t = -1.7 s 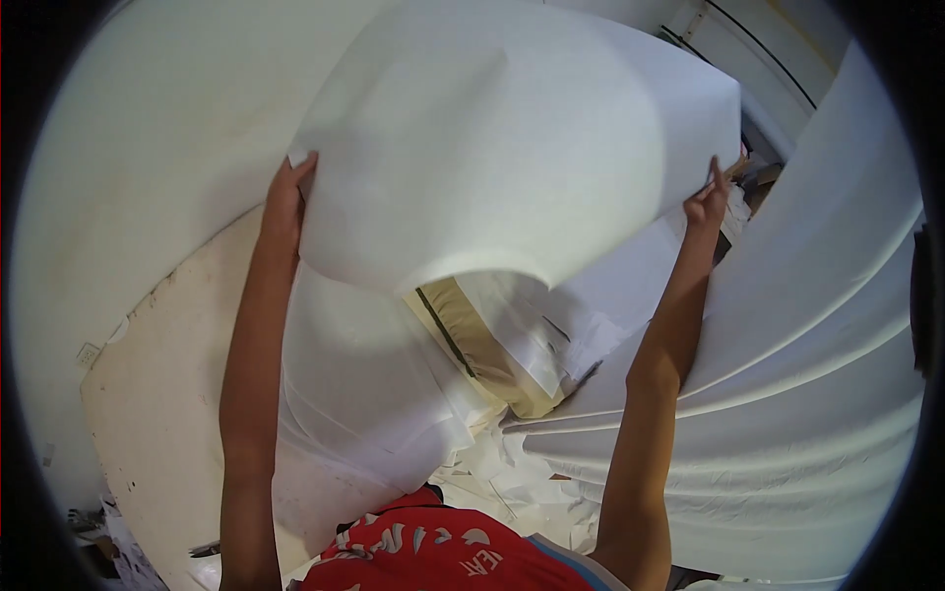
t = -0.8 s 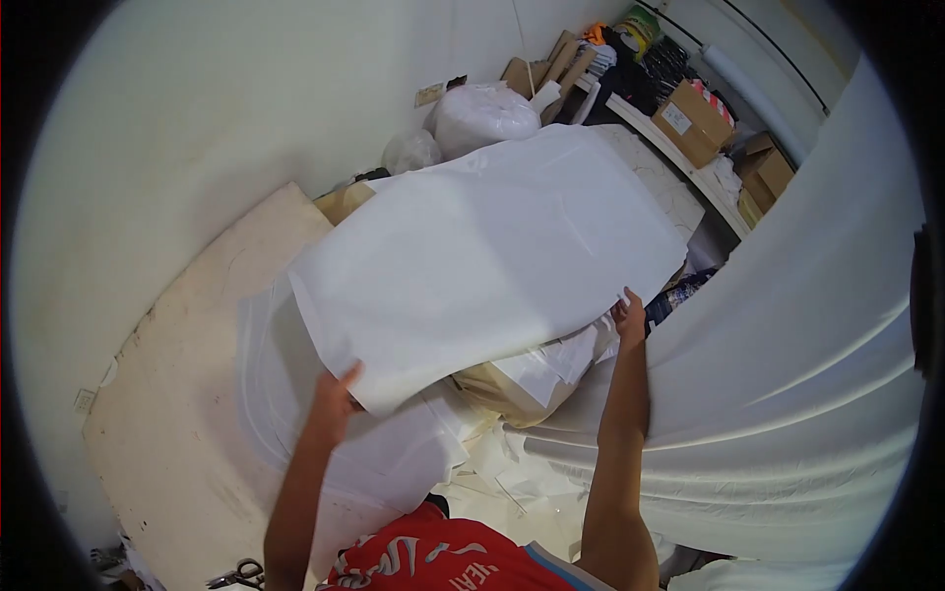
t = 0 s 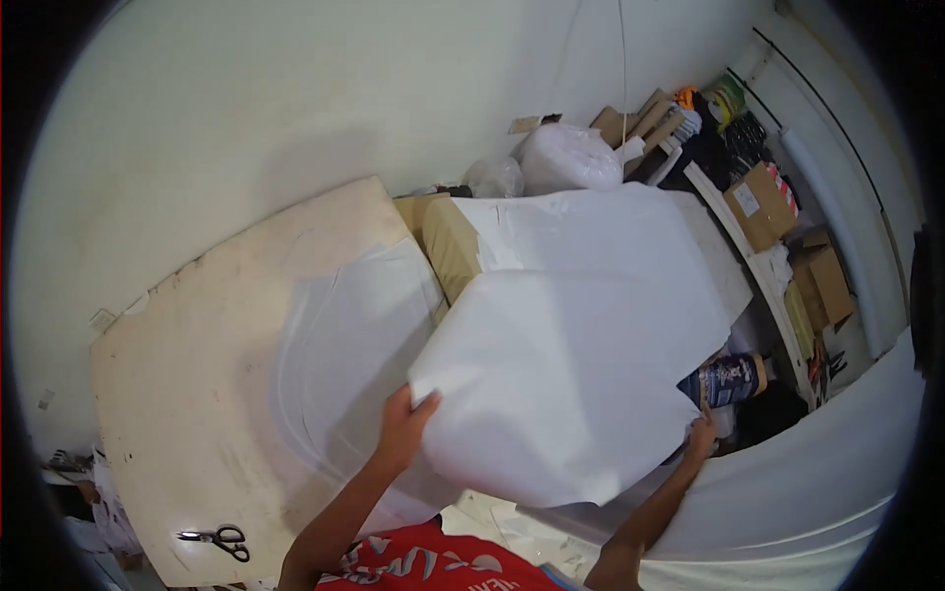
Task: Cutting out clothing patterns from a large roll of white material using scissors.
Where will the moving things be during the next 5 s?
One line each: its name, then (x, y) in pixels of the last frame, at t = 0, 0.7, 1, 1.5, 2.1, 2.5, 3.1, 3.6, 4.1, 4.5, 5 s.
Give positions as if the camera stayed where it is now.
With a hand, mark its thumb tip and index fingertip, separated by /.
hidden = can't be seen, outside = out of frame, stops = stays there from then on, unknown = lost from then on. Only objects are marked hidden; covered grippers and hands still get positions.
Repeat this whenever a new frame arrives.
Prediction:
large white cut pattern sheet: (554, 381) (375, 433) (406, 401) (516, 363) (592, 331) (608, 318) (619, 311) (618, 293) (469, 452) stops
black scissors: (216, 539) (216, 539) (216, 539) (216, 539) (216, 539) (216, 539) (216, 539) (216, 539) (216, 539) (216, 539) (218, 512)
left hand: (438, 404)/(442, 396) (461, 393)/(457, 389) (493, 382)/(495, 383) (494, 373)/(503, 371) (466, 418)/(477, 409) (429, 419)/(440, 418) (417, 419)/(428, 419) (395, 436)/(410, 434) (290, 485)/(281, 474) (236, 516)/(219, 531) (235, 513)/(216, 503)
right hand: (699, 429)/(706, 414) (370, 367)/(353, 349) (355, 377)/(337, 361) (359, 370)/(343, 354) (573, 338)/(575, 323) (595, 358)/(609, 340) (598, 349)/(614, 336) (598, 350)/(613, 341) (548, 326)/(551, 310) (301, 513)/(291, 507) (268, 520)/(256, 510)

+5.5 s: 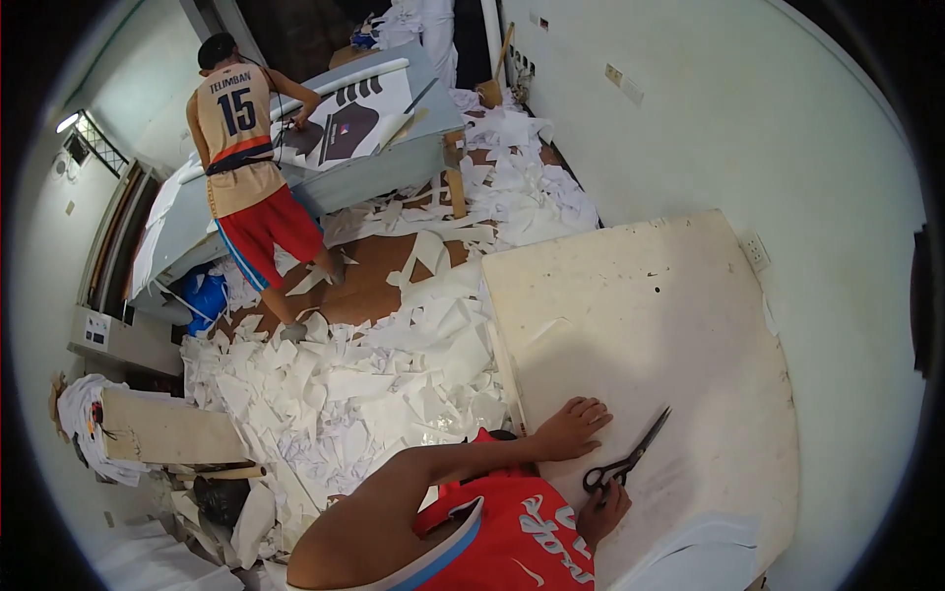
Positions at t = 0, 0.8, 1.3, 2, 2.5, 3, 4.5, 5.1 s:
black scissors: (629, 458) (629, 482) (628, 480) (625, 483) (626, 481) (625, 484) (629, 479) (631, 476)
left hand: (597, 444)/(610, 416) (584, 436)/(602, 413) (540, 357)/(548, 332) (540, 359)/(548, 352) (554, 353)/(551, 350) (544, 348)/(543, 345) (553, 355)/(551, 351) (552, 353)/(550, 351)
right hand: (601, 490)/(613, 480) (590, 510)/(608, 506) (587, 510)/(606, 510) (591, 509)/(610, 510) stops

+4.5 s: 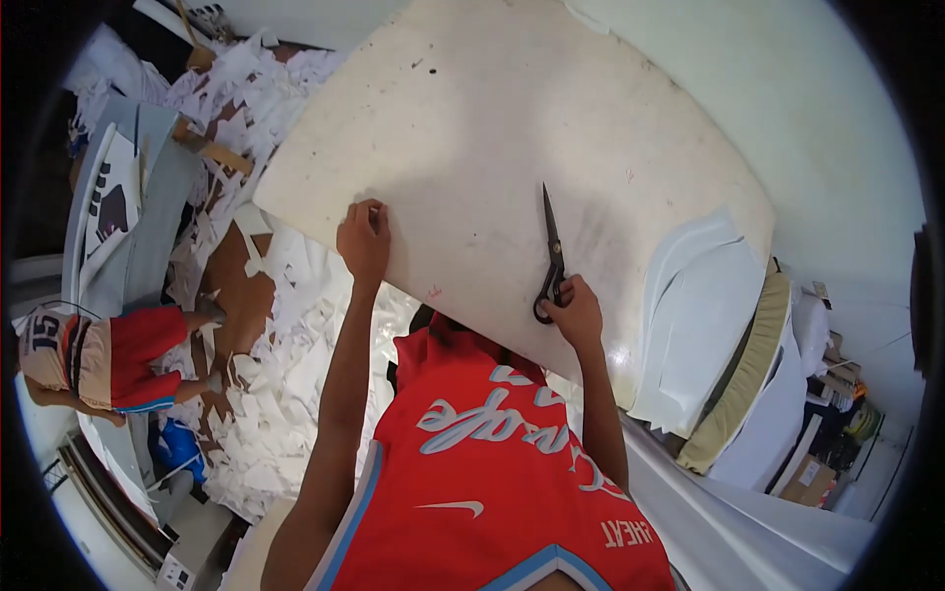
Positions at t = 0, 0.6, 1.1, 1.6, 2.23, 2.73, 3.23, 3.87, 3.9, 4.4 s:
black scissors: (554, 259) (558, 255) (558, 240) (560, 234) (582, 253) (604, 285) (569, 348) (560, 318) (560, 317) (557, 294)
paper with dark Philippines print: hidden hidden hidden (121, 184) (344, 222) (450, 136) (512, 156) (536, 144) stops
left hand: (382, 208)/(378, 206) (380, 208)/(376, 207) (344, 212)/(341, 208) (211, 268)/(187, 282) (426, 201)/(435, 183) (541, 187)/(548, 142) (506, 273)/(505, 236) (518, 257)/(530, 250) (520, 260)/(530, 254) (517, 251)/(523, 246)
right hand: (543, 305)/(564, 294) (547, 301)/(567, 291) (551, 281)/(569, 268) (557, 280)/(572, 268) (569, 294)/(581, 291) (590, 333)/(597, 327) (558, 400)/(568, 385) (564, 356)/(559, 361) (564, 354)/(558, 360) (556, 336)/(570, 343)

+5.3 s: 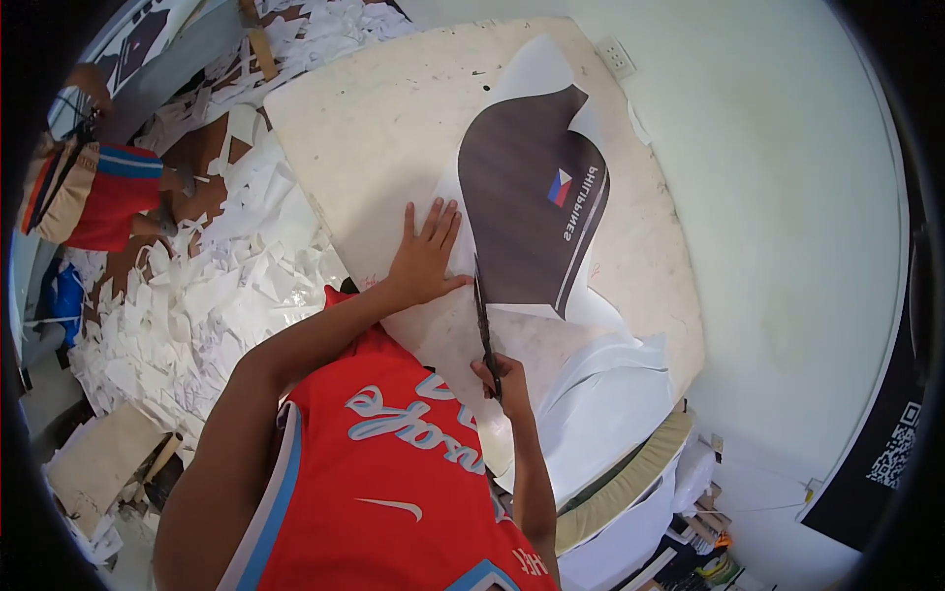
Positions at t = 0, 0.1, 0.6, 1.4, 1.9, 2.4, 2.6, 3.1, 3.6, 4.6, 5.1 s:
black scissors: (484, 328) (485, 327) (483, 294) (466, 256) (449, 213) (464, 282) (492, 305) (519, 336) (536, 353) (564, 356) (534, 382)
paper with dark Philippines print: (532, 199) (532, 199) (531, 188) (528, 182) (527, 178) (570, 137) (585, 125) (566, 151) (536, 210) (520, 254) (558, 203)
left hand: (471, 278)/(455, 214) (471, 278)/(455, 213) (469, 279)/(447, 210) (461, 279)/(434, 205) (436, 293)/(430, 219) (374, 164)/(386, 141) (547, 155)/(564, 123) (539, 189)/(552, 176) (530, 225)/(534, 191) (494, 302)/(525, 276) (501, 292)/(533, 280)
right hand: (473, 362)/(482, 377) (472, 361)/(483, 375) (475, 329)/(489, 345) (457, 286)/(469, 305) (437, 233)/(443, 259) (438, 318)/(450, 338) (458, 336)/(464, 354) (482, 361)/(486, 376) (494, 374)/(497, 391) (524, 372)/(532, 377) (500, 399)/(501, 410)

